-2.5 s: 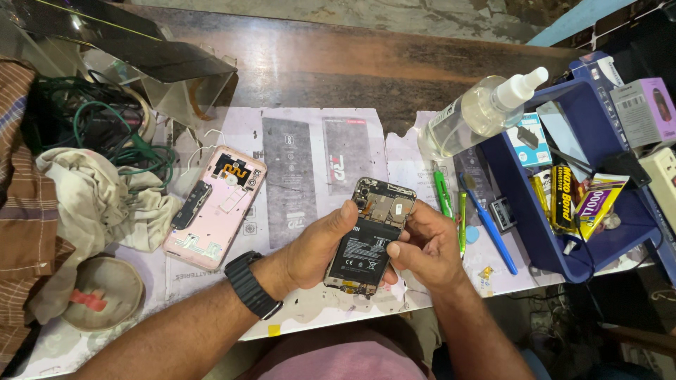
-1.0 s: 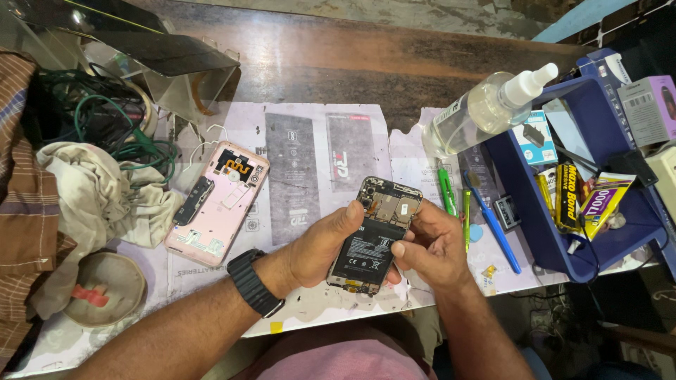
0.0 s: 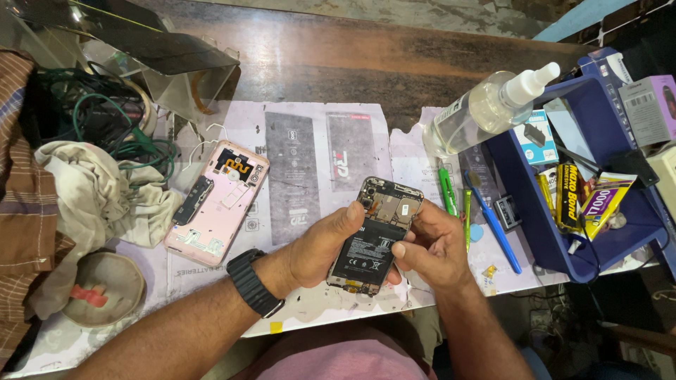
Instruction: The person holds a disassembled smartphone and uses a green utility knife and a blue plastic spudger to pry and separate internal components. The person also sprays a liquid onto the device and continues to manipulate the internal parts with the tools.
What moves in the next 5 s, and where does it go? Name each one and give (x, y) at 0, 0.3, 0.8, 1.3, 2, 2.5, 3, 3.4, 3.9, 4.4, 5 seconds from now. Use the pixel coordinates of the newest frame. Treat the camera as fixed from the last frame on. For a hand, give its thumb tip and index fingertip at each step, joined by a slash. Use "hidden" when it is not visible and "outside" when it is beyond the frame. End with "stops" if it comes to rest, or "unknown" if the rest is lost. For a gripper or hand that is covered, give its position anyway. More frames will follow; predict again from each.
opened smartphone with exposed black battery: (375, 235) (375, 236) (374, 236) (373, 235) (368, 231) (364, 228) (365, 234) (362, 225) (362, 226) (363, 232) (367, 233)
green utility knife: (449, 195) (449, 195) (449, 195) (449, 195) (449, 195) (449, 195) (449, 195) (449, 195) (442, 195) (501, 236) (454, 232)
left hand: (350, 203)/(404, 235) (349, 203)/(405, 235) (348, 203)/(404, 236) (346, 202)/(404, 228) (340, 192)/(402, 218) (337, 186)/(395, 212) (340, 191)/(398, 215) (359, 239)/(387, 215) (360, 233)/(385, 220) (368, 233)/(380, 202) (370, 226)/(385, 204)
right hand: (398, 244)/(388, 206) (398, 246)/(388, 208) (397, 246)/(387, 207) (404, 238)/(388, 209) (401, 248)/(423, 222) (348, 303)/(372, 244) (347, 287)/(367, 229) (477, 240)/(494, 232) (442, 205)/(457, 197) (518, 221)/(492, 195) (422, 230)/(422, 215)

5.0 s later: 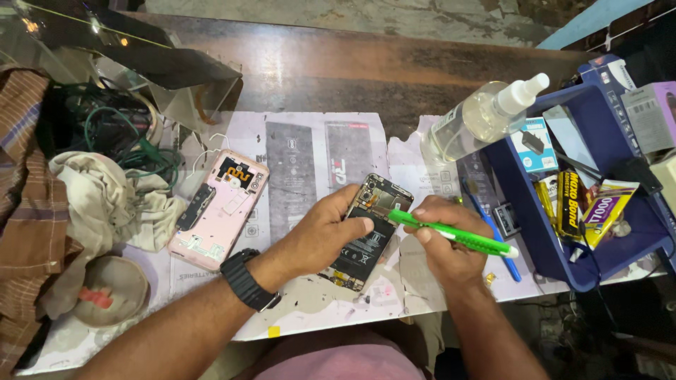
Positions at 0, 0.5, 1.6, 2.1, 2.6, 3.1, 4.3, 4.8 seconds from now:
green utility knife: (452, 232) (448, 236) (448, 221) (447, 218) (460, 222) (470, 227) (466, 212) (472, 219)
right hand: (418, 229)/(418, 215) (412, 235)/(410, 217) (422, 222)/(416, 206) (424, 218)/(418, 203) (434, 224)/(427, 209) (439, 227)/(435, 211) (446, 211)/(437, 203) (446, 220)/(439, 209)

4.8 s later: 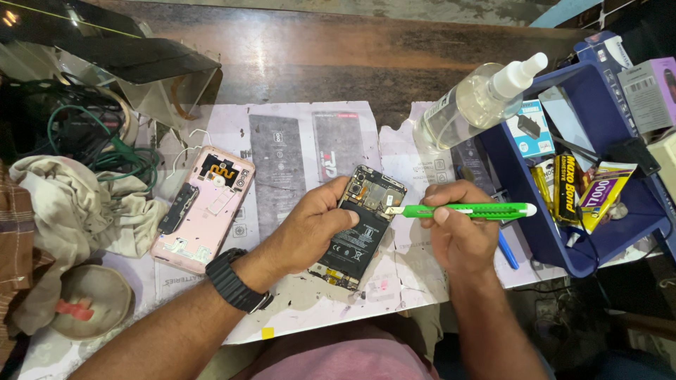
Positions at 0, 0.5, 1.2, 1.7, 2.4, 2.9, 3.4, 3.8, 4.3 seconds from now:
green utility knife: (468, 211) (469, 214) (467, 220) (462, 203) (468, 219) (466, 204) (468, 205) (466, 209) (469, 226)
right hand: (441, 214)/(434, 203) (441, 216)/(435, 204) (436, 219)/(433, 206) (440, 205)/(434, 197) (437, 219)/(435, 207) (445, 204)/(436, 199) (446, 205)/(440, 196) (443, 211)/(437, 199) (439, 229)/(436, 216)

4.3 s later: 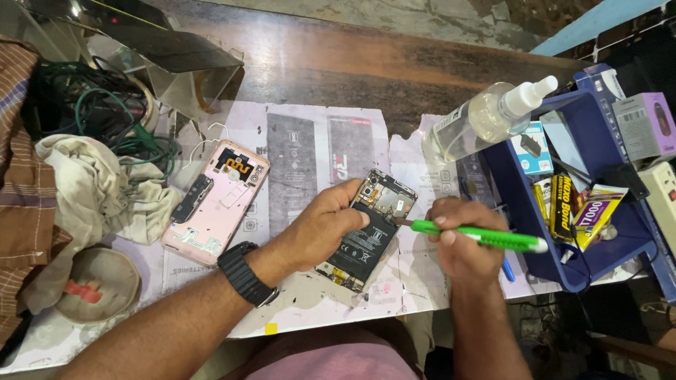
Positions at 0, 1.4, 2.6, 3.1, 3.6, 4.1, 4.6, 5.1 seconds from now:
opened smartphone with exposed black battery: (367, 230) (349, 202) (304, 218) (361, 232) (362, 232) (367, 236) stops
green utility knife: (476, 235) (428, 229) (395, 216) hidden hidden hidden hidden hidden
left hand: (365, 221)/(387, 202) (346, 192)/(359, 173) (307, 214)/(319, 184) (360, 236)/(375, 208) (358, 237)/(371, 210) (362, 240)/(374, 213) (363, 225)/(378, 215) (353, 217)/(377, 219)
right hand: (446, 236)/(444, 224) (424, 237)/(429, 220) (458, 220)/(466, 207) (398, 224)/(395, 207) (393, 217)/(388, 208) (389, 221)/(387, 210) (397, 222)/(392, 212) (401, 221)/(395, 208)

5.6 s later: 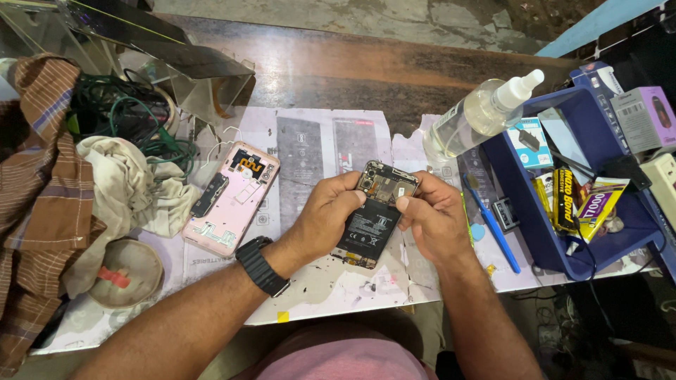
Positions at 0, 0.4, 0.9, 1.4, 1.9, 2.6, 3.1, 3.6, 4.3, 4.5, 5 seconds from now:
left hand: (360, 197)/(380, 199) (361, 198)/(382, 198) (365, 215)/(385, 199) (367, 217)/(384, 204) (368, 218)/(387, 205) (372, 222)/(391, 203) (364, 223)/(386, 204) (363, 221)/(385, 203) (364, 220)/(385, 203) (365, 221)/(387, 203) (365, 214)/(387, 204)
right hand: (404, 202)/(397, 190) (404, 203)/(399, 190) (400, 202)/(398, 190) (400, 197)/(396, 189) (401, 201)/(395, 190) (401, 197)/(395, 187) (419, 201)/(396, 189) (429, 198)/(396, 187) (415, 210)/(396, 189) stops

